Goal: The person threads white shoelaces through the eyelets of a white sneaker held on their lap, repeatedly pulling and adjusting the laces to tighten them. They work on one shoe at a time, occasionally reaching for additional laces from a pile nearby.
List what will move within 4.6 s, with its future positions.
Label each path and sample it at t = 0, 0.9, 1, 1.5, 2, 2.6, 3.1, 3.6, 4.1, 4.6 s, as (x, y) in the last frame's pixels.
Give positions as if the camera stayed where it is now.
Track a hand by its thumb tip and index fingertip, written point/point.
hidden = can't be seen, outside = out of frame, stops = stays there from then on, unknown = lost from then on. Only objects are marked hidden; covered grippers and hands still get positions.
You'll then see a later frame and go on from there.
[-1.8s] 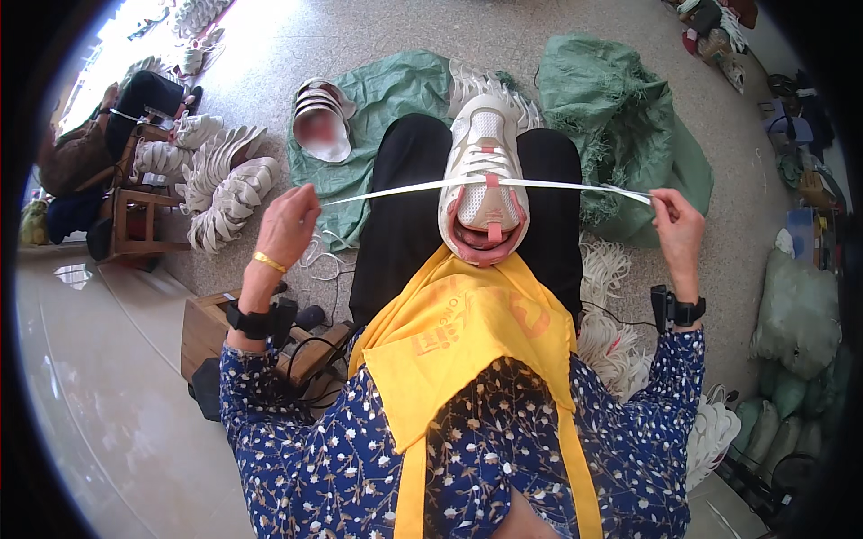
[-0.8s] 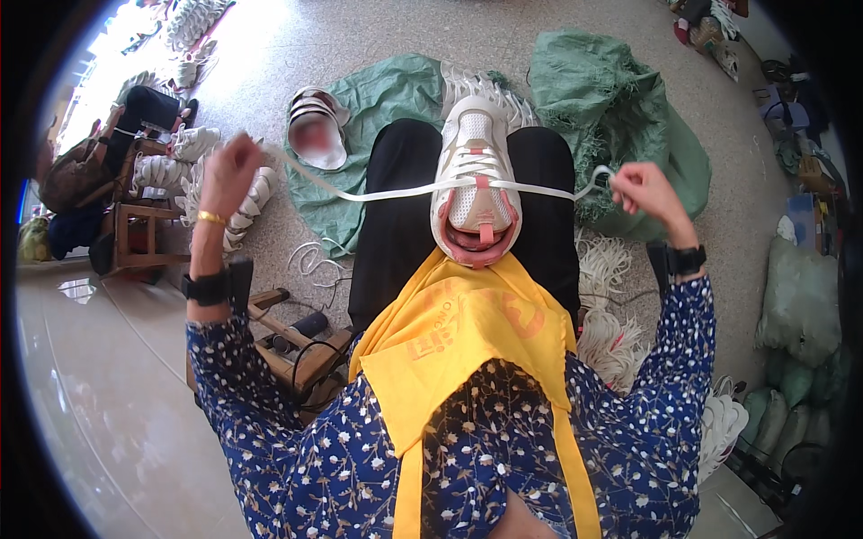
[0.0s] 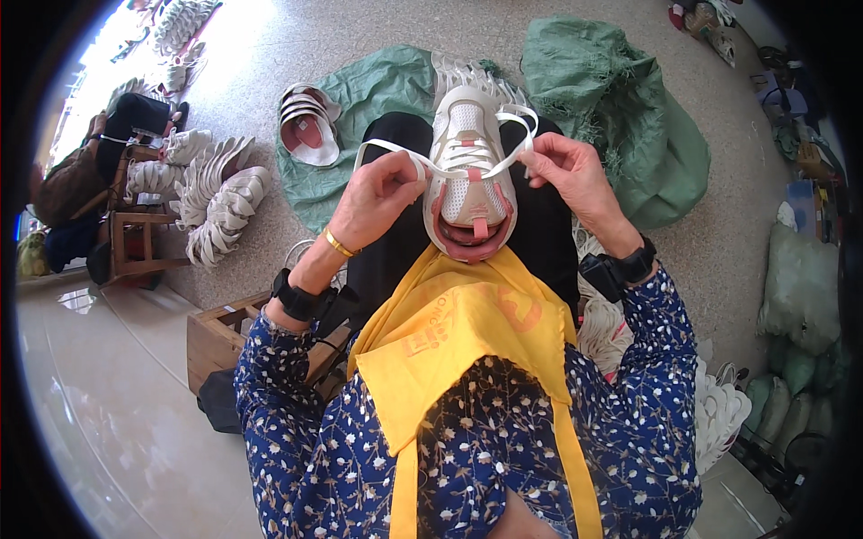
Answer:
laced white and pink sneaker upper: (469, 175) (470, 175) (469, 175) (470, 176) (472, 176) (471, 173) (470, 173) (466, 171) (466, 161) (467, 158)
white shoelace: (471, 170) (468, 169) (468, 169) (468, 168) (470, 167) (471, 165) (469, 164) (463, 161) stops
left hand: (417, 187)/(411, 189) (422, 176)/(415, 178) (426, 174)/(417, 176) (431, 171)/(421, 172) (436, 176)/(426, 177) (433, 176)/(417, 175) (444, 192)/(429, 179) (440, 193)/(434, 183) (436, 189)/(430, 181) (434, 185)/(429, 175)
right hand: (523, 156)/(521, 158) (508, 176)/(511, 168) (503, 177)/(506, 170) (508, 173)/(510, 172) (504, 197)/(518, 185) (515, 190)/(512, 178) (509, 193)/(503, 180) (481, 211)/(482, 197) (448, 186)/(455, 178) (466, 194)/(470, 186)

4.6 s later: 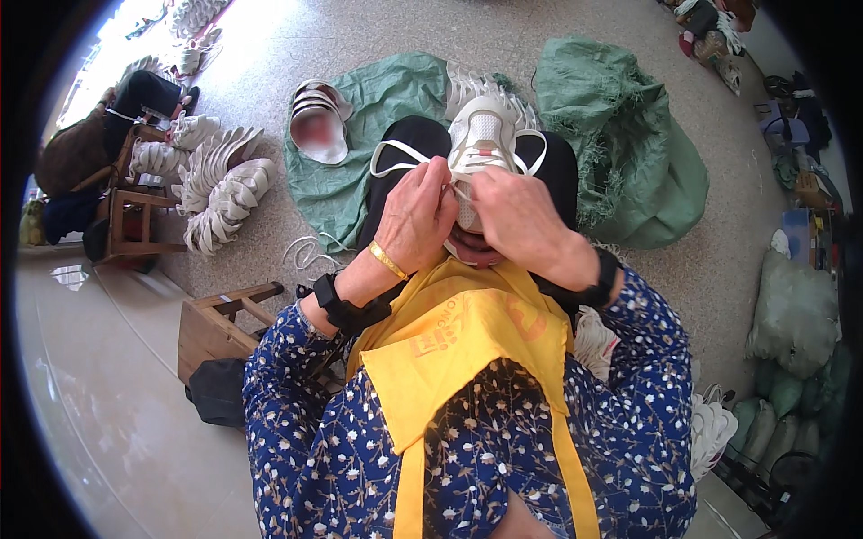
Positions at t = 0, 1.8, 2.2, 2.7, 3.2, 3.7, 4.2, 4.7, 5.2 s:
laced white and pink sneaker upper: (480, 167) (481, 185) stops
white shoelace: (475, 166) (482, 189) (484, 189) (483, 187) (483, 187) (484, 189) (483, 190) (487, 189) (487, 181)
left hand: (447, 191)/(444, 181) (371, 211)/(358, 212) (438, 185)/(427, 169) (441, 180)/(430, 174) (424, 209)/(409, 200) (399, 209)/(393, 207) (322, 225)/(317, 222) (334, 157)/(322, 159) (437, 210)/(422, 212)
right hand: (477, 202)/(482, 195) (627, 224)/(632, 242) (557, 204)/(570, 191) (533, 171)/(523, 166) (552, 204)/(554, 195) (570, 207)/(573, 201) (629, 222)/(627, 218) (600, 199)/(605, 205) (550, 189)/(546, 194)

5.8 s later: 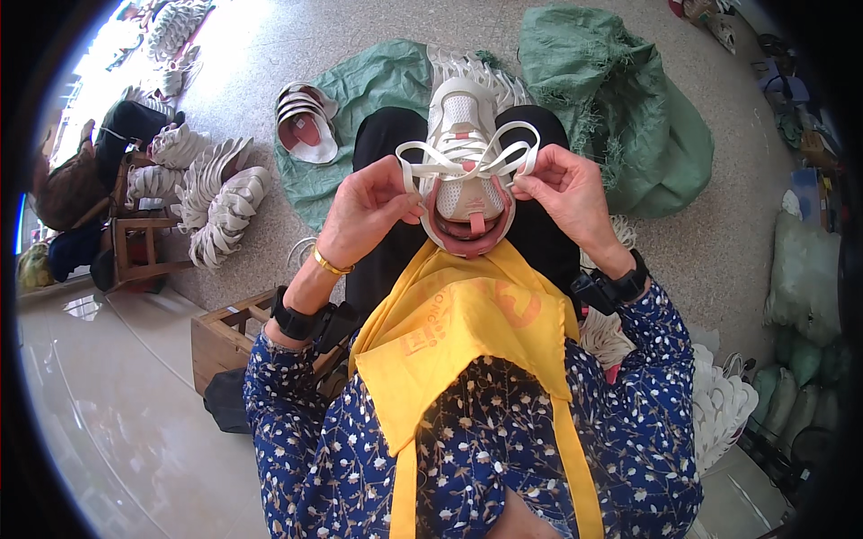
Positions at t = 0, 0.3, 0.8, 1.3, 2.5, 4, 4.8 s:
left hand: (419, 198)/(409, 195) (419, 195)/(405, 195) (423, 193)/(409, 193) (418, 184)/(404, 185) (437, 180)/(431, 177) (429, 200)/(424, 189) (432, 192)/(423, 190)
right hand: (519, 178)/(522, 174) (513, 178)/(521, 173) (506, 181)/(513, 178) (520, 182)/(519, 177) (511, 199)/(513, 186) (450, 240)/(452, 240) (500, 232)/(505, 231)

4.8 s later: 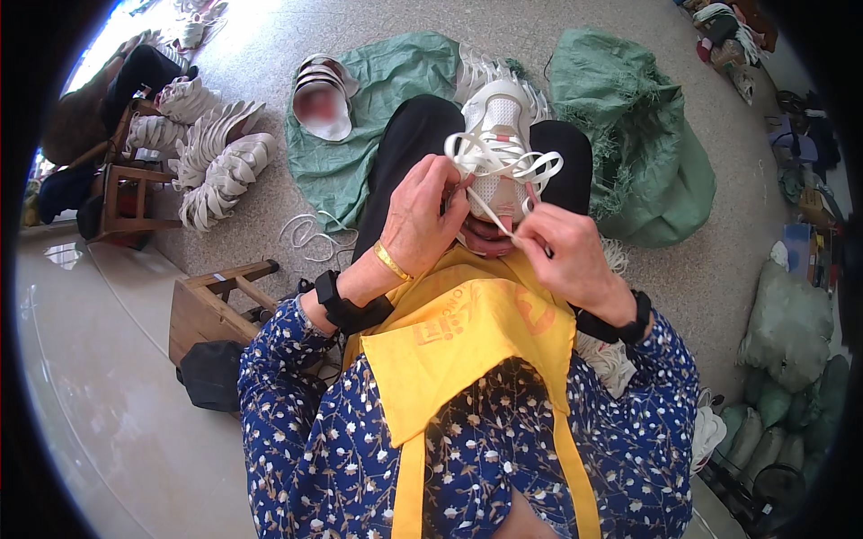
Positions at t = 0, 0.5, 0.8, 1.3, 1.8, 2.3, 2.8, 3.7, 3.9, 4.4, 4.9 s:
laced white and pink sneaker upper: (495, 170) (506, 169) (512, 169) (516, 169) (530, 165) (475, 138) (496, 157) (458, 20) (537, 17) (511, 10) (443, 118)
white shoelace: (498, 164) (512, 167) (523, 166) (531, 163) (564, 139) (453, 96) (459, 141) outside outside outside (455, 132)
stack of unlaced white sneaker uppers: hidden hidden hidden hidden hidden (510, 170) (527, 138) (502, 151) stops
left hand: (461, 186)/(453, 182) (463, 188)/(452, 178) (463, 187)/(451, 181) (452, 165)/(442, 166) (480, 244)/(475, 213) (417, 179)/(398, 163) (429, 231)/(431, 187) (417, 72)/(395, 31) (479, 80)/(463, 33) (460, 73)/(448, 54) (382, 117)/(370, 113)
right hand: (523, 236)/(528, 237) (526, 261)/(535, 258) (531, 216)/(549, 211) (530, 207)/(544, 202) (536, 164)/(547, 167) (518, 217)/(530, 206) (507, 207)/(531, 184) (544, 132)/(537, 119) (578, 62)/(557, 48) (513, 46)/(506, 28) (488, 152)/(464, 140)

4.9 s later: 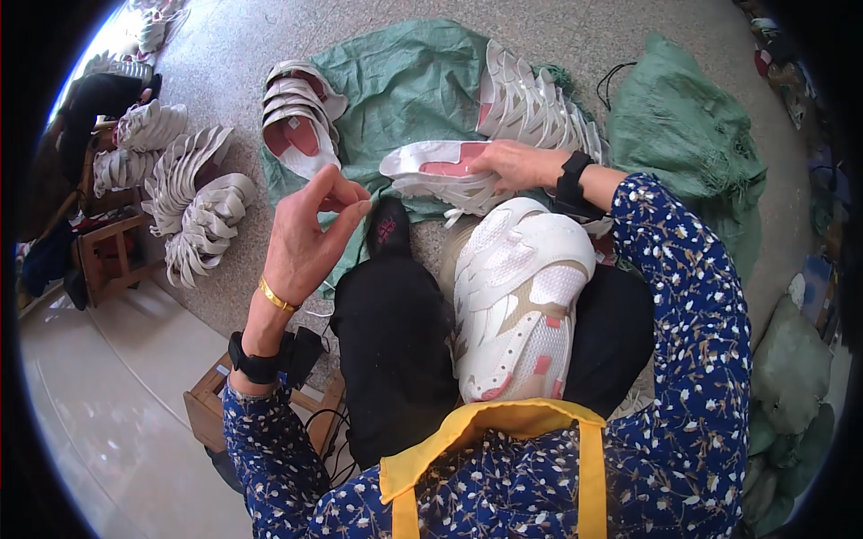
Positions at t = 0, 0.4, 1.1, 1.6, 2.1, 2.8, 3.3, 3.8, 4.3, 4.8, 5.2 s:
stack of unlaced white sneaker uppers: (519, 303) (519, 303) (546, 295) (594, 266) (578, 255) (564, 246) (569, 247) (593, 261) stops
white shoelace: hidden hidden hidden hidden hidden (615, 349) (683, 354) (706, 338) (662, 287) (642, 292) (596, 279)
left hand: (364, 206)/(347, 204) (373, 228)/(356, 224) (503, 285)/(492, 261) (545, 275)/(539, 268) (539, 268)/(544, 256) (531, 260)/(529, 246) (537, 254)/(539, 239) (685, 362)/(674, 340) (632, 304)/(608, 299) (606, 304)/(594, 302) (567, 275)/(567, 270)
right hand: (499, 189)/(470, 175) (519, 152)/(510, 148) (552, 317)/(571, 264) (586, 300)/(598, 256) (624, 328)/(623, 320) (610, 336)/(614, 335) (697, 344)/(693, 345) (670, 362)/(671, 358) (708, 292)/(704, 293) (679, 278)/(685, 258) (600, 281)/(603, 277)

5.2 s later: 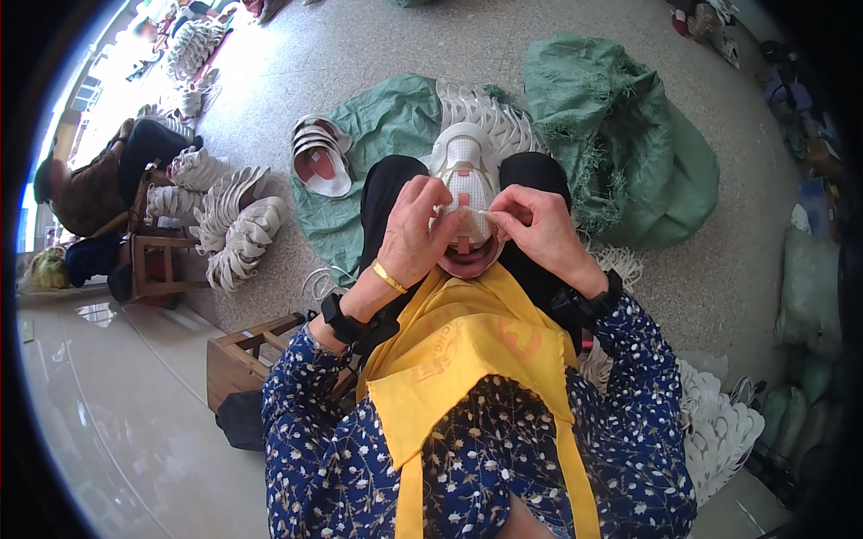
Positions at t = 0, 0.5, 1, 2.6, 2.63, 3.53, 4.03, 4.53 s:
stack of unlaced white sneaker uppers: (465, 199) (464, 202) (466, 204) (468, 212) (468, 213) (476, 224) (451, 212) (445, 212)
white shoelace: (485, 213) (480, 211) (485, 207) (477, 186) (477, 186) (550, 216) (526, 206) (519, 207)
left hand: (454, 211)/(449, 204) (448, 216)/(439, 205) (453, 209)/(438, 207) (461, 190)/(450, 182) (461, 190)/(450, 182) (455, 188)/(442, 189) (425, 178)/(416, 174) (407, 179)/(404, 152)
right hand: (493, 216)/(496, 213) (483, 212)/(490, 207) (488, 207)/(496, 206) (489, 186)/(491, 185) (489, 186)/(491, 185) (475, 191)/(480, 189) (449, 187)/(452, 186) (438, 186)/(443, 181)

